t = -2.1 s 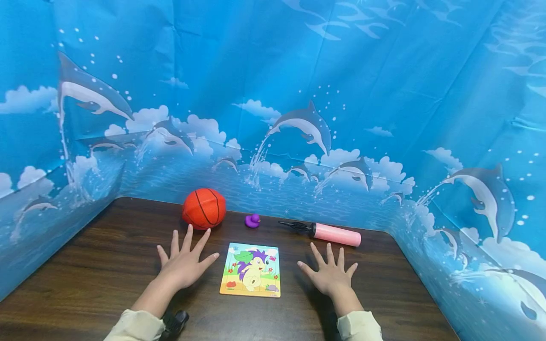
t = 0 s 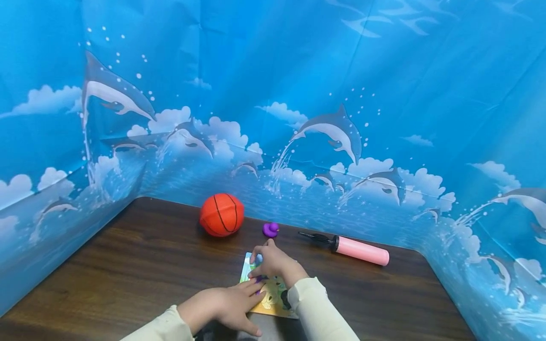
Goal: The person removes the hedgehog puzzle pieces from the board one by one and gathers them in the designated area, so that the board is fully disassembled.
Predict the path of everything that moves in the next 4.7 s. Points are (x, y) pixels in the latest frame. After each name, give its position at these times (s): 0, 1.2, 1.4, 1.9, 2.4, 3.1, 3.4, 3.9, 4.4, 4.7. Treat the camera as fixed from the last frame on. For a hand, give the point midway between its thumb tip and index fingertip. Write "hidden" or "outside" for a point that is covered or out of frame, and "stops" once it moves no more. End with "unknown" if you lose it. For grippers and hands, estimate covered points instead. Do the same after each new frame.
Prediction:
light blue and green corner puzzle piece: (254, 263) (254, 264) (256, 264) (329, 276) (335, 276) stops
green and purple edge puzzle piece: (271, 267) (271, 267) (271, 267) (271, 267) (271, 267) (267, 263) (266, 263) (267, 260) (312, 260) (358, 277)
left hand: (257, 315) (257, 313) (257, 313) (248, 280) (243, 274) (244, 274) unknown
right hand: (244, 271) (245, 264) (252, 256) (325, 267) (319, 261) (257, 270) (257, 270) (259, 261) (307, 254) (352, 269)

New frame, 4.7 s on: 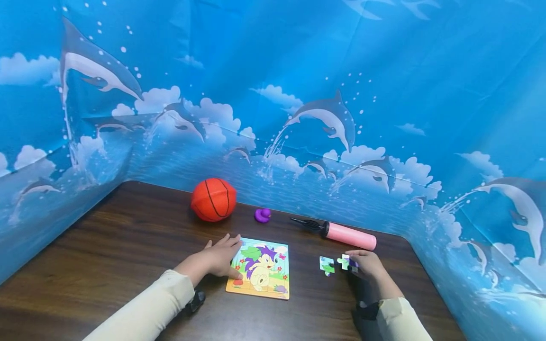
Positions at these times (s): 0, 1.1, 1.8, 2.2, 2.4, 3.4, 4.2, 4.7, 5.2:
corner puzzle piece with pink butterfly: (278, 254) (278, 254) (278, 253) (276, 253) (276, 252) (276, 248) (375, 266) (385, 277) (384, 277)
right hand: (342, 255) (280, 260) (266, 262) (265, 262) (265, 260) (269, 248) (370, 263) (386, 272) unknown

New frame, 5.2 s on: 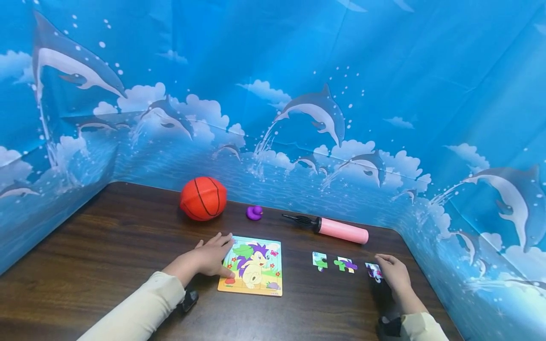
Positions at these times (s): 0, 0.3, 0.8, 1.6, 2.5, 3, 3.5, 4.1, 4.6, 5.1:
puzzle piece with red flowers and purple spines: (238, 262) (238, 262) (238, 262) (236, 262) (238, 256) (280, 258) (321, 278) stops

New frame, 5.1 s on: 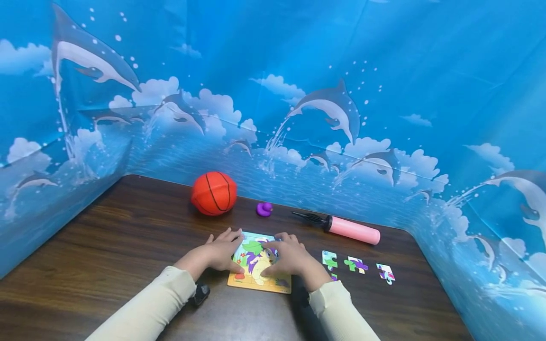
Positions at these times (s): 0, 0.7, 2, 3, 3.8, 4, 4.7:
cream hedgehog body puzzle piece: (262, 260) (262, 261) (265, 259) (358, 285) (359, 289) stops
right hand: (255, 260) (256, 259) (264, 247) (356, 276) (359, 278) (351, 273) (267, 264)

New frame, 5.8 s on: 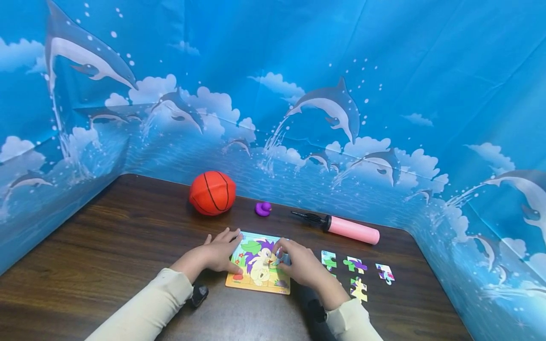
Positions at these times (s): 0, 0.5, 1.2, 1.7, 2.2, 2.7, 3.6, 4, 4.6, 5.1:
cream and green puzzle piece with red flower: (277, 261) (287, 257) (376, 286) (392, 299) stops
yellow corner puzzle piece with red patch: (241, 276) (241, 276) (241, 276) (241, 276) (241, 276) (241, 276) (240, 274) (241, 275) (275, 278) (331, 309)
right hand: (268, 261) (285, 249) (373, 278) (395, 290) (387, 280) (268, 262) (235, 273) (240, 265) (277, 269) (332, 300)

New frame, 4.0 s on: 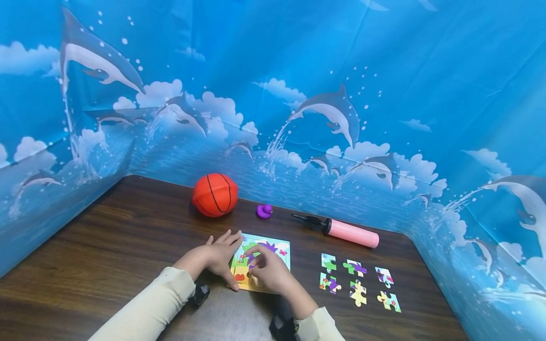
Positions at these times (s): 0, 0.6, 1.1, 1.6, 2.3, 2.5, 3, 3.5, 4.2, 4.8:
yellow corner puzzle piece with red patch: (242, 275) (276, 279) (331, 310) (327, 310) stops
yellow puzzle piece with hedgehog feet: (259, 278) (259, 278) (259, 278) (259, 278) (259, 278) (259, 278) (257, 277) (256, 274) (288, 279) (366, 316)
right hand: (241, 265) (277, 269) (332, 301) (332, 299) (286, 273) (260, 275) (251, 279) (251, 275) (288, 272) (365, 309)

